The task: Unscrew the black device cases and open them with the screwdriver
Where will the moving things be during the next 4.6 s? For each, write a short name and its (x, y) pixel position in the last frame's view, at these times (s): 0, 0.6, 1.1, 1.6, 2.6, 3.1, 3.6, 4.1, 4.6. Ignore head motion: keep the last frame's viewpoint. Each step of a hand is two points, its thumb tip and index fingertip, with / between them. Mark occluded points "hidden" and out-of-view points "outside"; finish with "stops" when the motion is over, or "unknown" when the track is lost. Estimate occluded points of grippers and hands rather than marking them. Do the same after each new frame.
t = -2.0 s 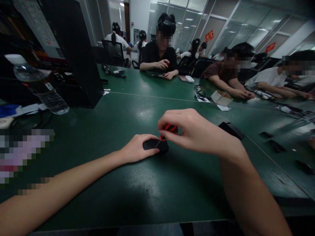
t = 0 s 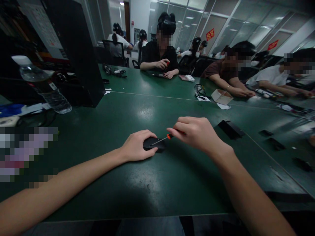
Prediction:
orange and black screwdriver: (170, 136) (188, 136) (180, 137) (169, 137) (175, 138) (167, 138) (170, 139) (175, 135) (171, 135)
right hand: (171, 130)/(180, 135) (190, 127)/(199, 139) (177, 128)/(182, 138) (167, 136)/(171, 138) (173, 140)/(178, 139) (166, 141)/(164, 140) (170, 141)/(169, 141) (175, 136)/(177, 137) (170, 136)/(173, 136)

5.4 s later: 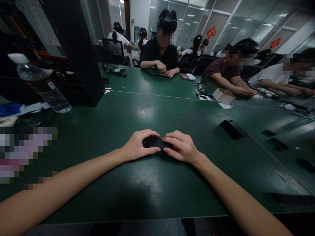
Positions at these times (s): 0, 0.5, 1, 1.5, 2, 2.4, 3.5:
black case with green circuit board: (157, 147) (153, 146) (174, 145) (252, 154) (254, 163) stops
black case cover: (155, 142) (146, 123) (146, 125) (153, 134) (154, 137) (159, 142) (249, 154)
left hand: (161, 150)/(161, 138) (146, 120)/(148, 129) (147, 122)/(150, 128) (154, 132)/(155, 131) (157, 140)/(156, 137) (156, 140)/(157, 137) (155, 140)/(157, 141)
right hand: (165, 149)/(161, 141) (158, 154)/(158, 133) (180, 153)/(179, 136) (250, 155)/(256, 150) (161, 135)/(160, 136) (163, 137)/(165, 143) (253, 152)/(252, 148)

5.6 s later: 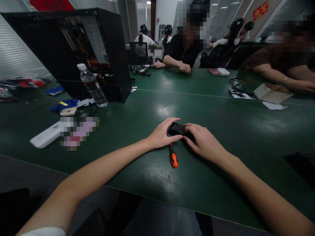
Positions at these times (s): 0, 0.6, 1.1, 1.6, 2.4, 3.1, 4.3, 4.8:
orange and black screwdriver: (172, 150) (168, 152) (197, 117) (193, 116) (195, 116) (194, 118) (187, 125) (186, 126)
black case with green circuit board: (178, 132) (184, 138) (188, 135) (190, 134) (188, 136) stops
black case cover: (179, 128) (184, 133) (187, 131) (190, 130) (188, 132) (191, 132) (189, 133) (189, 133)
left hand: (182, 137)/(182, 121) (182, 137)/(184, 131) (182, 139)/(184, 131) (181, 140)/(183, 131) (181, 141)/(185, 132) (181, 140)/(184, 131) (178, 143)/(179, 133) (179, 141)/(179, 133)
right hand: (186, 136)/(184, 132) (172, 171)/(167, 167) (195, 113)/(191, 108) (194, 110)/(190, 109) (194, 110)/(189, 107) (194, 114)/(190, 114) (186, 118)/(181, 118) (189, 125)/(180, 122)

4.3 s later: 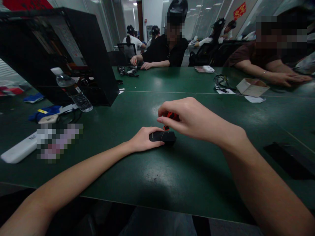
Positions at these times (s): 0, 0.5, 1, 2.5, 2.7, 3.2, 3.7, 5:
orange and black screwdriver: (167, 126) (167, 127) (163, 132) (194, 135) (191, 134) (191, 135) (193, 139) (172, 134)
left hand: (164, 144)/(165, 134) (165, 143)/(165, 134) (169, 147)/(165, 137) (170, 147)/(166, 137) (170, 148)/(166, 137) (170, 148)/(165, 137) (170, 149)/(165, 136) (166, 147)/(166, 135)
right hand: (163, 119)/(160, 120) (167, 126)/(158, 124) (161, 120)/(171, 125) (194, 125)/(205, 134) (190, 125)/(199, 134) (186, 126)/(195, 134) (188, 129)/(202, 140) (174, 139)/(169, 134)

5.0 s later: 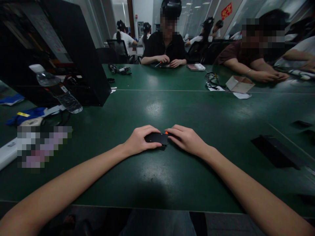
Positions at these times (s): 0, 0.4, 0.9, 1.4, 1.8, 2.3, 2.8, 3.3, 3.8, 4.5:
black case with green circuit board: (158, 144) (158, 143) (152, 141) (149, 142) (150, 142) (149, 143) (164, 130) (250, 115) (245, 111) (245, 111)
black case cover: (157, 138) (155, 133) (142, 117) (142, 118) (143, 119) (144, 120) (144, 119) (153, 122) (156, 131) (255, 101)
left hand: (162, 146)/(161, 134) (160, 138)/(158, 131) (138, 110)/(149, 117) (139, 112)/(149, 115) (139, 112)/(149, 114) (142, 113)/(151, 117) (142, 112)/(149, 119) (154, 127)/(155, 118) (152, 139)/(160, 123) (158, 134)/(162, 131)
right hand: (169, 138)/(164, 133) (171, 137)/(167, 133) (170, 134)/(167, 130) (152, 151)/(147, 136) (153, 151)/(149, 137) (151, 152)/(148, 137) (169, 137)/(163, 124) (246, 117)/(258, 109) (170, 136)/(164, 123) (251, 107)/(257, 104)

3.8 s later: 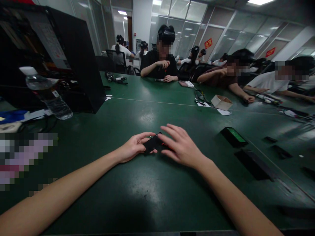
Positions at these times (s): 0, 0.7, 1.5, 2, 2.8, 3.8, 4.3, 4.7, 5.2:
orange and black screwdriver: (165, 144) (165, 144) (165, 144) (165, 144) (165, 144) (174, 131) (173, 137) (170, 137) (173, 134)
black case with green circuit board: (253, 166) (253, 166) (253, 166) (253, 166) (247, 162) (157, 158) stops
black case cover: (256, 161) (256, 161) (256, 161) (256, 161) (249, 156) (155, 153) (157, 152) stops
black case cover: (153, 143) (238, 122) (231, 131) (229, 129) (238, 126) stops
left hand: (147, 151)/(155, 134) (153, 146)/(157, 143) (153, 147)/(156, 145) (154, 147)/(156, 146) (154, 148)/(156, 148) (159, 163)/(162, 152) (160, 162)/(163, 151) (160, 162)/(163, 150) (158, 164)/(162, 150)
right hand: (165, 149)/(159, 134) (233, 123)/(237, 121) (233, 131)/(233, 131) (232, 131)/(227, 127) (233, 161)/(238, 151) (175, 129)/(175, 131) (174, 135)/(174, 138) (167, 132)/(166, 136) (169, 135)/(162, 131)

